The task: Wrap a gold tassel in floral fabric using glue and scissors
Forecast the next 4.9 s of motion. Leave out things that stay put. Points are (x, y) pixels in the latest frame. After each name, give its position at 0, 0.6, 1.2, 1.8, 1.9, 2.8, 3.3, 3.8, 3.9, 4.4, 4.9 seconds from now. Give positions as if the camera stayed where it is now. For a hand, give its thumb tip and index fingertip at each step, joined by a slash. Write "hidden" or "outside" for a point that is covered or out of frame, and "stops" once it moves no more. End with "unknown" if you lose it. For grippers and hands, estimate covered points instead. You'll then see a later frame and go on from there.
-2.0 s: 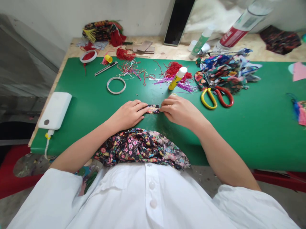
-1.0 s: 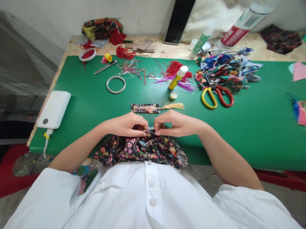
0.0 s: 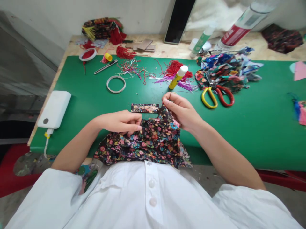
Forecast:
black floral fabric: (146, 141) (147, 139) (146, 141) (146, 143) (146, 142) (150, 137) (149, 144) (147, 149) (146, 150) (145, 147) (144, 146)
left hand: (144, 130)/(134, 129) (148, 124)/(144, 122) (154, 128)/(145, 127) (147, 129)/(158, 125) (144, 129)/(159, 120) (127, 117)/(143, 91) (126, 127)/(143, 127) (133, 133)/(127, 140) (131, 136)/(123, 141) (126, 126)/(118, 128) (132, 111)/(130, 102)
right hand: (159, 98)/(164, 103) (165, 93)/(170, 99) (155, 102)/(162, 105) (153, 104)/(159, 105) (153, 105)/(157, 106) (158, 107)/(163, 111) (154, 117)/(158, 122) (172, 88)/(181, 83) (171, 86)/(184, 79) (171, 82)/(179, 77) (173, 80)/(176, 78)

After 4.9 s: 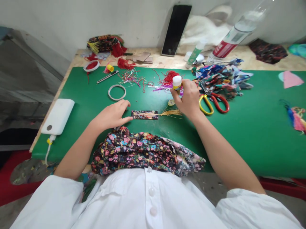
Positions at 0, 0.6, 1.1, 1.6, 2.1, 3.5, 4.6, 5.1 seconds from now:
yellow glue stick: (177, 85) (169, 94) (174, 107) (178, 98) (162, 108) (135, 109) (133, 111) (130, 108)
left hand: (132, 117)/(129, 109) (141, 117)/(139, 112) (139, 119)/(138, 113) (139, 118)/(139, 111) stops
right hand: (170, 89)/(173, 86) (167, 91)/(169, 93) (175, 102)/(178, 106) (174, 90)/(176, 93) (163, 94)/(165, 107) (142, 90)/(146, 104) (136, 96)/(143, 107) (136, 91)/(142, 104)

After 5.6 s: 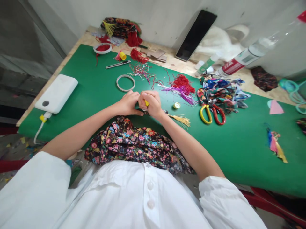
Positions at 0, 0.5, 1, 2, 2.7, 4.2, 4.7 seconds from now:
yellow glue stick: (145, 104) (146, 106) (149, 109) (164, 103) (161, 107) (155, 112) (180, 108)
right hand: (141, 90)/(145, 104) (142, 95)/(145, 107) (146, 96)/(148, 109) (172, 86)/(166, 101) (159, 93)/(159, 107) (158, 100)/(155, 112) (184, 91)/(180, 104)

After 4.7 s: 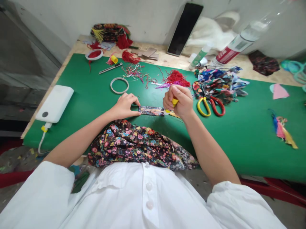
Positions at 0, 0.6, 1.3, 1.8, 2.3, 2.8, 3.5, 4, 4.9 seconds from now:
yellow glue stick: (172, 105) (162, 110) (179, 99) (169, 101) (166, 101) (165, 100) (165, 99) (170, 100) (168, 103)
right hand: (172, 87)/(172, 100) (163, 95)/(164, 109) (191, 79)/(181, 97) (177, 84)/(171, 99) (172, 85)/(168, 99) (171, 84)/(166, 98) (173, 86)/(166, 98) (182, 85)/(172, 98) (178, 83)/(170, 100)

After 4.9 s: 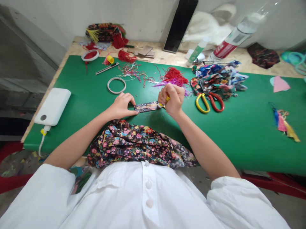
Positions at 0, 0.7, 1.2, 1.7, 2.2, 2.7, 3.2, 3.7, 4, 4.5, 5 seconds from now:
yellow glue stick: (165, 101) (162, 103) (173, 98) (162, 106) (166, 97) (152, 104) (146, 102) (149, 99) (164, 81) (178, 74) (168, 83)
right hand: (173, 80)/(167, 98) (160, 86)/(165, 100) (183, 74)/(178, 93) (161, 92)/(165, 105) (178, 81)/(172, 95) (153, 94)/(154, 100) (150, 91)/(149, 97) (142, 100)/(150, 96) (169, 76)/(172, 83) (170, 79)/(173, 75) (162, 90)/(167, 85)

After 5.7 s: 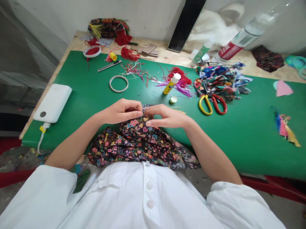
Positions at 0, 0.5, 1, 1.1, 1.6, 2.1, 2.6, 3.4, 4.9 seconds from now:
black floral fabric: (142, 142) (143, 141) (144, 147) (144, 146) (157, 149) (149, 143) (149, 142) (154, 141) (154, 141)
left hand: (146, 115)/(135, 117) (143, 117)/(143, 110) (144, 120)/(150, 118) (143, 120)/(149, 117) (147, 130)/(147, 126) (149, 118)/(144, 115) (140, 111)/(144, 109) (136, 118)/(144, 100) (138, 114)/(145, 98)
right hand: (145, 122)/(153, 122) (157, 119)/(155, 120) (170, 121)/(173, 129) (170, 116)/(172, 125) (166, 112)/(169, 122) (175, 101)/(175, 110) (169, 113)/(167, 112) (175, 109)/(170, 108) (166, 109)/(165, 109)

